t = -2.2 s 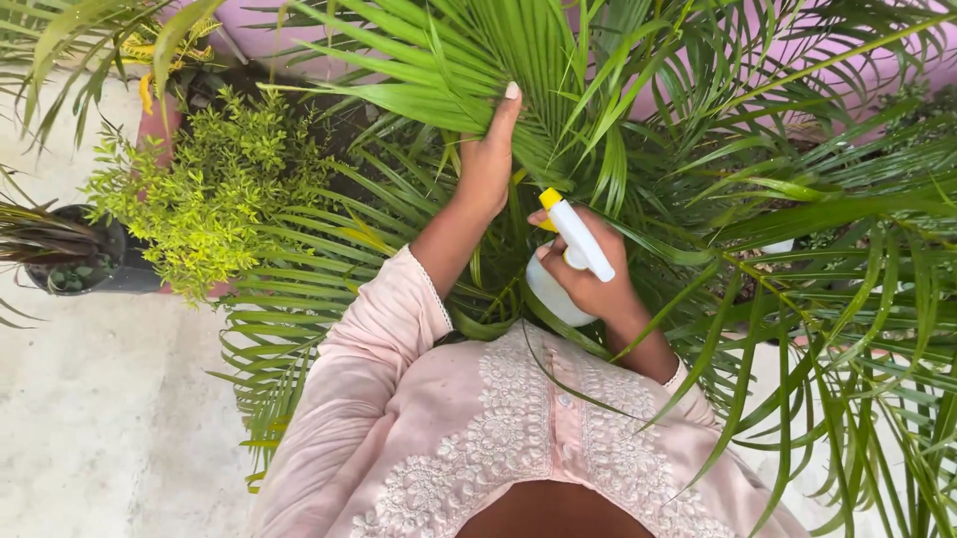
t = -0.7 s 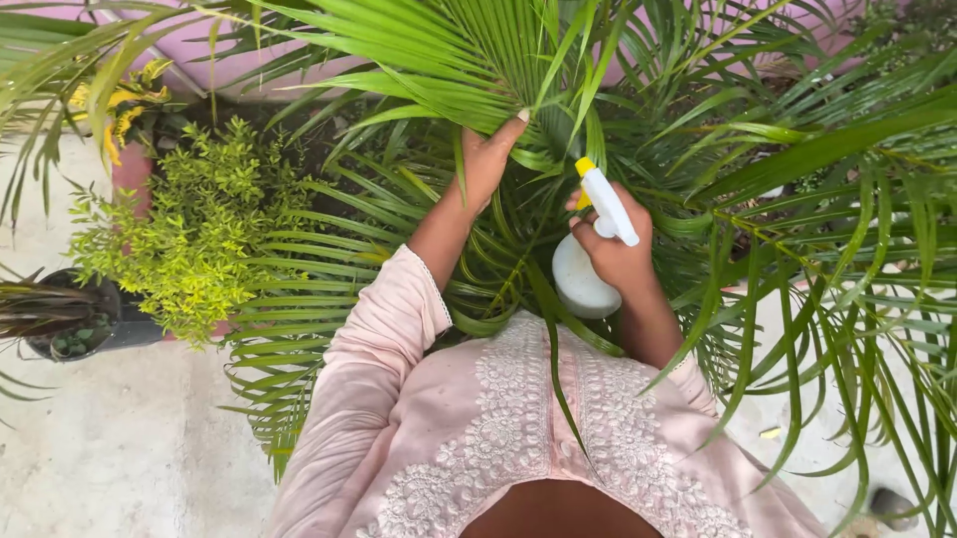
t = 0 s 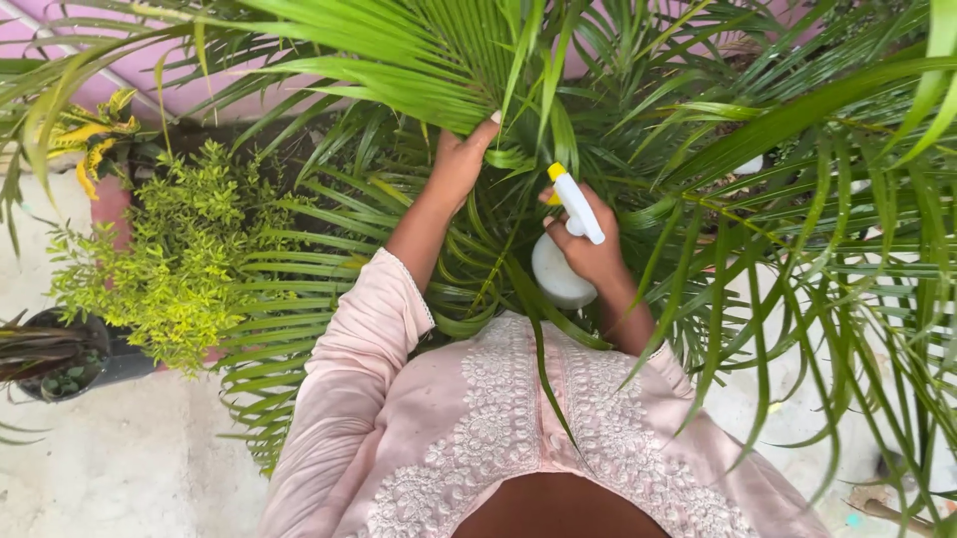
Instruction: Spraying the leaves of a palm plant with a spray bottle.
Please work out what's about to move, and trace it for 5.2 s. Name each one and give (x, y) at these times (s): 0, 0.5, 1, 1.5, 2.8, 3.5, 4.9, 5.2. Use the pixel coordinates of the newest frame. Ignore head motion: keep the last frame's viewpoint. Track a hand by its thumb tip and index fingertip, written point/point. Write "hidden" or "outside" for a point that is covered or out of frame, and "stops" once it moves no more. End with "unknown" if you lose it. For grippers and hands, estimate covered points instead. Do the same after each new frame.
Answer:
white spray bottle with yellow nozzle: (570, 247) (561, 248) (551, 241) (551, 236) (540, 246) (545, 240) (580, 243) (583, 243)
left hand: (495, 118)/(484, 95) (465, 101)/(467, 93) (446, 100)/(447, 116) (433, 90)/(437, 107) (429, 106)/(421, 68) (449, 112)/(440, 78) (515, 121)/(509, 106) (501, 131)/(507, 124)
right hand: (546, 227)/(548, 193) (535, 236)/(528, 205) (528, 230)/(521, 197) (527, 226)/(521, 192) (514, 232)/(505, 202) (518, 227)/(513, 199) (562, 228)/(561, 203) (566, 228)/(562, 203)

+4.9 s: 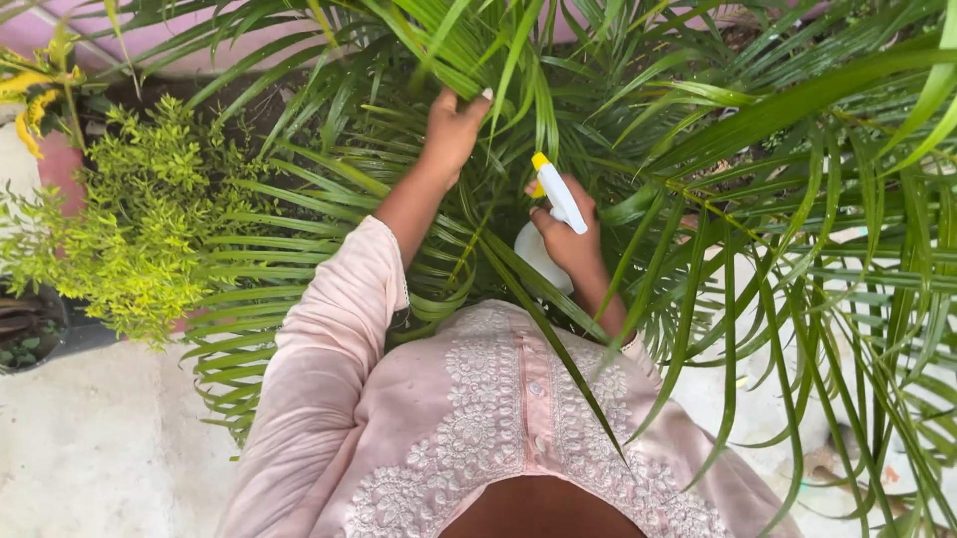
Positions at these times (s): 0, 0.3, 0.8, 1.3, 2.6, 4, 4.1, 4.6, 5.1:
white spray bottle with yellow nozzle: (550, 229) (554, 229) (539, 229) (541, 245) (500, 315) (456, 396) (469, 397) (529, 424) (519, 466)
left hand: (489, 94)/(484, 77) (474, 104)/(481, 96) (460, 150)/(435, 111) (466, 351)/(468, 259) (390, 348)/(389, 311) (321, 367)/(325, 331) (346, 376)/(349, 344) (463, 461)/(471, 436) (499, 491)/(471, 465)
right hand: (533, 212)/(532, 187) (537, 212)/(534, 186) (521, 219)/(512, 193) (521, 236)/(507, 210) (483, 314)/(455, 293) (444, 388)/(422, 361) (459, 388)/(438, 358) (519, 415)/(501, 383) (516, 456)/(502, 425)

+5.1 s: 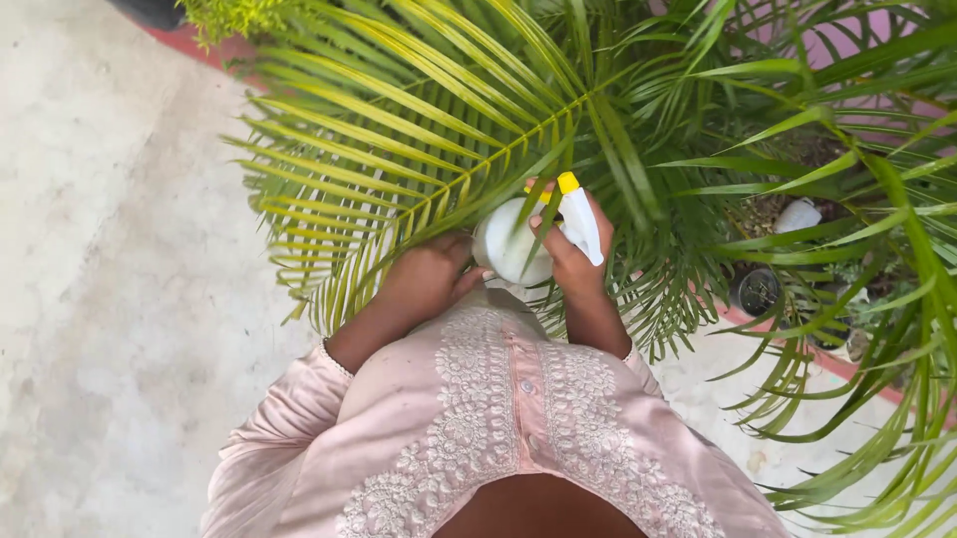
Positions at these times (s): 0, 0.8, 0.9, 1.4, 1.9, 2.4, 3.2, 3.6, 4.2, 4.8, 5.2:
white spray bottle with yellow nozzle: (534, 236) (383, 233) (331, 240) (185, 253) (301, 187) (322, 125) (267, 46) (244, 50) (230, 115) (216, 141) (208, 128)
left hand: (484, 274)/(472, 242) (352, 241)/(361, 216) (309, 243)/(326, 218) (165, 240)/(209, 233) (270, 152)/(290, 162) (304, 90)/(312, 121) (273, 21)/(289, 50) (250, 18)/(259, 51) (240, 89)/(246, 108) (230, 116)/(234, 125) (215, 103)/(237, 120)
right hand: (537, 224)/(544, 189) (356, 219)/(365, 173) (296, 228)/(306, 176) (114, 250)/(113, 164) (333, 132)/(356, 116) (364, 89)/(398, 81) (310, 7)/(360, 29) (311, 34)/(339, 54) (290, 116)/(316, 130) (273, 162)/(297, 175) (258, 132)/(284, 148)

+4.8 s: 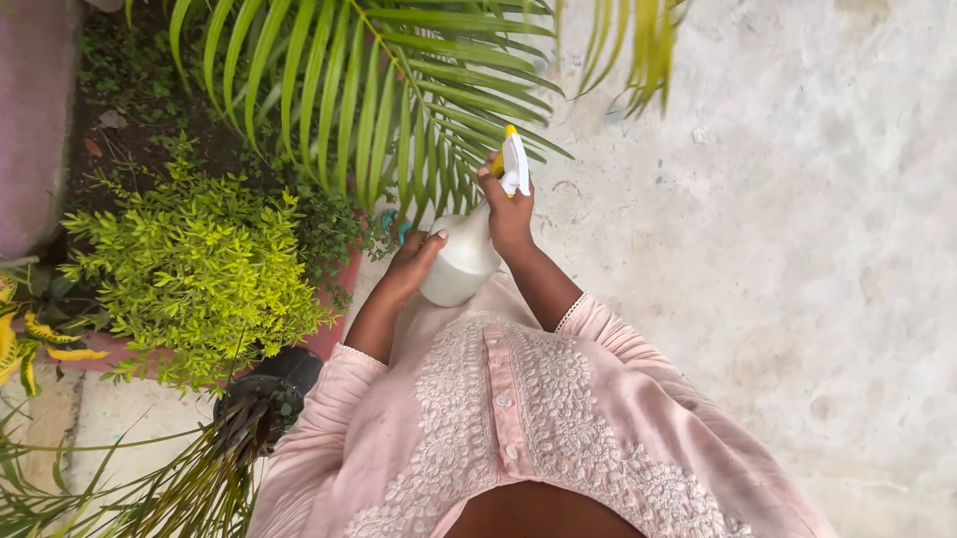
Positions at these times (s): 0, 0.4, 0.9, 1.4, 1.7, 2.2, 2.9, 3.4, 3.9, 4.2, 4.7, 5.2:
white spray bottle with yellow nozzle: (470, 241) (461, 244) (428, 243) (378, 225) (350, 201) (343, 176) (377, 164) (389, 170) (388, 165) (399, 160) (412, 161) (362, 131)
left hand: (440, 234)/(441, 243) (433, 246)/(436, 239) (397, 254)/(405, 241) (348, 237)/(348, 212) (322, 213)/(325, 194) (312, 180)/(333, 176) (347, 164)/(372, 176) (349, 177)/(361, 161) (409, 167)/(369, 97) (416, 153)/(385, 113) (428, 145)/(410, 105) (374, 100)/(367, 67)
right hand: (487, 174)/(493, 153) (463, 185)/(472, 160) (403, 189)/(405, 157) (330, 161)/(329, 129) (294, 132)/(291, 101) (305, 80)/(312, 54) (377, 68)/(389, 46) (362, 163)/(376, 126) (371, 180)/(375, 165) (378, 180)/(380, 169) (388, 173)/(392, 162) (439, 128)/(425, 116)

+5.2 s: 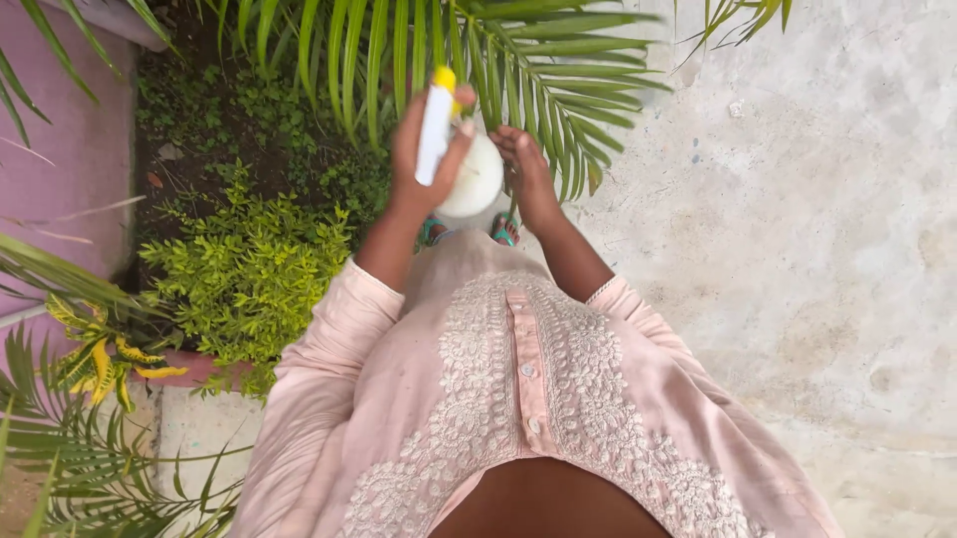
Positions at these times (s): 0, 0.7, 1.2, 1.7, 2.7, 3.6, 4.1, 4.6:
white spray bottle with yellow nozzle: (458, 160) (427, 166) (437, 146) (447, 166) (432, 175) (410, 172) (422, 148) (416, 146)
left hand: (467, 129)/(462, 99) (419, 123)/(408, 92) (427, 119)/(411, 101) (472, 125)/(457, 88) (436, 134)/(411, 102) (418, 124)/(402, 93) (445, 126)/(410, 77) (439, 117)/(407, 97)
right hand: (513, 144)/(493, 131) (477, 146)/(453, 154) (469, 139)/(450, 145) (470, 153)/(442, 165) (461, 160)/(460, 168) (418, 170)/(414, 81) (406, 177)/(407, 138) (401, 176)/(401, 140)

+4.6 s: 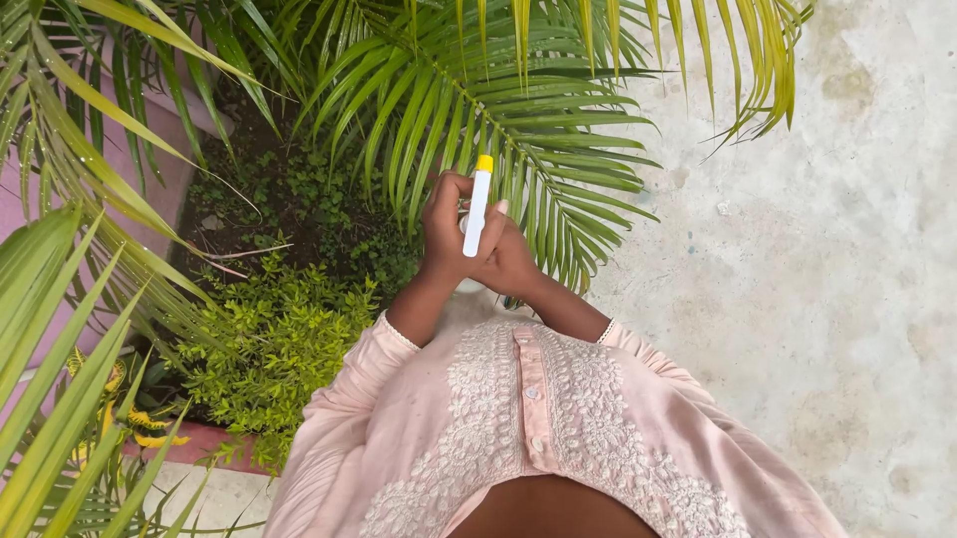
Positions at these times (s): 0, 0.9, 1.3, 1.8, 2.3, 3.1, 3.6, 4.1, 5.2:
white spray bottle with yellow nozzle: (474, 232) (480, 247) (467, 222) (478, 228) (481, 227) (487, 225) (515, 211) (567, 203) (667, 185)
left hand: (500, 208)/(475, 190) (490, 209)/(484, 187) (479, 186)/(468, 181) (507, 204)/(483, 177) (510, 198)/(485, 176) (523, 189)/(494, 177) (554, 190)/(527, 167) (612, 177)/(587, 157) (724, 158)/(701, 137)
right hand: (455, 257)/(458, 226) (490, 174)/(475, 170) (455, 272)/(456, 210) (462, 255)/(467, 224) (462, 257)/(466, 222) (466, 248)/(472, 216) (483, 244)/(485, 220) (529, 232)/(533, 210) (609, 206)/(621, 188)

